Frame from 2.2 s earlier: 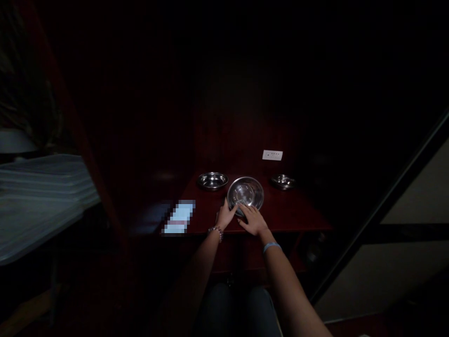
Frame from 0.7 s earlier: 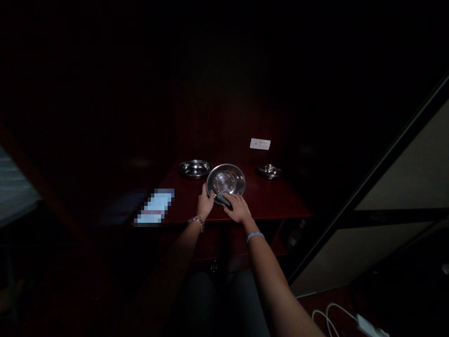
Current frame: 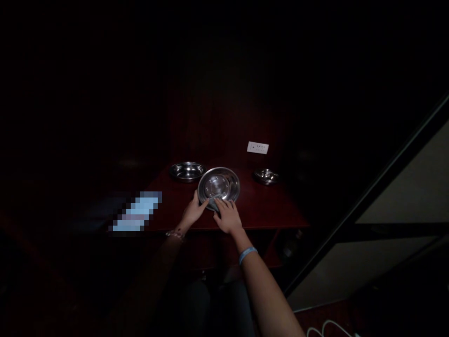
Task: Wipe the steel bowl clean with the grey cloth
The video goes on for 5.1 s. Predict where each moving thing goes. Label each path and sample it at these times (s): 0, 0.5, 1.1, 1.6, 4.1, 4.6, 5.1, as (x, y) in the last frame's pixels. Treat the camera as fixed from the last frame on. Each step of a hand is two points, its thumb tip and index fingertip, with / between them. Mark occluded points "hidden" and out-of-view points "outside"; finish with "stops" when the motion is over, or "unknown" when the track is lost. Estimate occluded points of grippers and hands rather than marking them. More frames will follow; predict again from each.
grey cloth: (213, 204) (210, 205) (213, 201) (213, 200) (211, 201) (218, 200) (222, 197)
left hand: (209, 197)/(203, 188) (202, 200)/(197, 191) (207, 200)/(200, 191) (207, 199)/(200, 190) (204, 191)/(203, 183) stops
right hand: (214, 213)/(213, 198) (211, 218)/(211, 200) (207, 215)/(214, 198) (208, 213)/(214, 197) (210, 205)/(208, 196) (214, 202)/(216, 199) (219, 200)/(221, 195)

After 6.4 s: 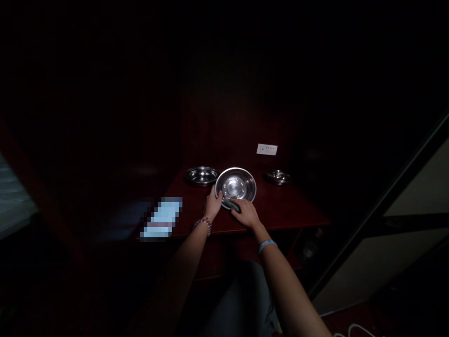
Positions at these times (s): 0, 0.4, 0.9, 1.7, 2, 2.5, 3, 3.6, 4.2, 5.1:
grey cloth: (231, 204) (231, 204) (232, 204) (236, 202) (239, 201) (247, 195) (242, 199) (231, 205) (231, 204) (239, 200)
right hand: (232, 210)/(229, 200) (232, 209)/(228, 200) (232, 209)/(229, 199) (235, 207)/(232, 201) (237, 204)/(236, 200) (245, 204)/(243, 193) (239, 205)/(238, 199) (231, 210)/(227, 197) (230, 211)/(228, 196) (237, 205)/(234, 198)

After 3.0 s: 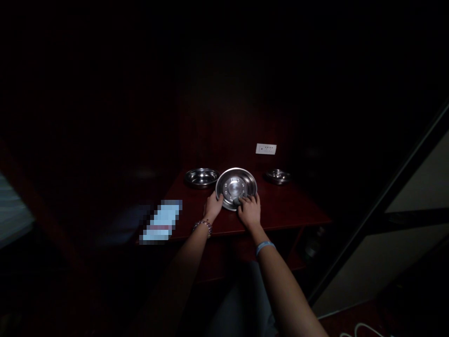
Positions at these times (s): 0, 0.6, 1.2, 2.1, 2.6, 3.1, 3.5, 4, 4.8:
grey cloth: (242, 199) (230, 206) (230, 206) (238, 200) stops
left hand: (222, 195)/(222, 192) (221, 195)/(221, 190) (224, 195)/(221, 189) (221, 189)/(221, 187) (231, 197)/(227, 193) (227, 198)/(226, 195) (224, 193)/(224, 190) (228, 193)/(225, 191) (225, 196)/(225, 193)
right hand: (239, 205)/(237, 199) (230, 211)/(227, 198) (229, 213)/(227, 197) (237, 206)/(234, 199) (237, 206)/(234, 197) (233, 209)/(230, 197) (237, 206)/(235, 198) stops

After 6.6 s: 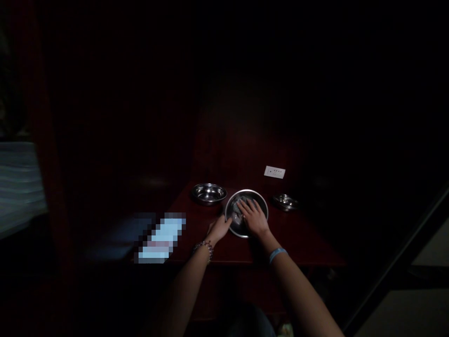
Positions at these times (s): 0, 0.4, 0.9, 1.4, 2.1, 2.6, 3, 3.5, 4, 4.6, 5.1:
grey cloth: (240, 210) (255, 214) (245, 225) (238, 229) (245, 225) (248, 224) (244, 226) (243, 226) (253, 222) (258, 218) (253, 221)
right hand: (245, 216)/(237, 204) (255, 225)/(253, 211) (244, 235)/(241, 221) (234, 236)/(239, 215) (244, 235)/(239, 222) (248, 235)/(242, 222) (245, 238)/(240, 221) (244, 237)/(238, 221) (251, 231)/(249, 221) (256, 229)/(257, 215) (250, 233)/(247, 222)

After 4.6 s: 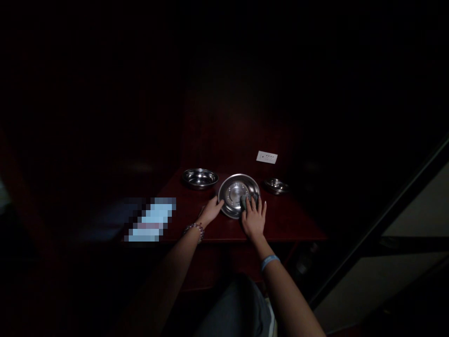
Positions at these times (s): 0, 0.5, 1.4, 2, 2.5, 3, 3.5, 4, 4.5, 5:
grey cloth: (248, 201) (243, 204) (229, 208) (241, 211) (241, 209) (235, 210) (255, 205) (250, 224) (248, 227) (259, 229)
right hand: (245, 211)/(247, 198) (240, 215)/(238, 205) (236, 217)/(230, 204) (238, 211)/(241, 207) (242, 209)/(244, 204) (241, 214)/(242, 207) (260, 217)/(255, 208) (249, 237)/(244, 231) (247, 242)/(236, 226) (258, 224)/(255, 218)

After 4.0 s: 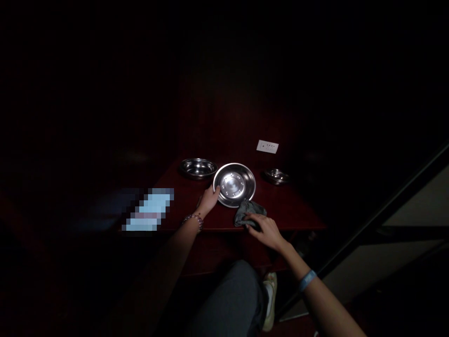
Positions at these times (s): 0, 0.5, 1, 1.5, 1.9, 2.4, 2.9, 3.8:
grey cloth: (249, 213) (247, 216) (259, 218) (266, 213) stops
right hand: (248, 226)/(243, 220) (246, 231)/(235, 215) (258, 214)/(254, 208) (271, 209)/(275, 208) (276, 203)/(277, 204) (271, 206)/(272, 205) (271, 205)/(271, 203) (265, 197)/(266, 198)

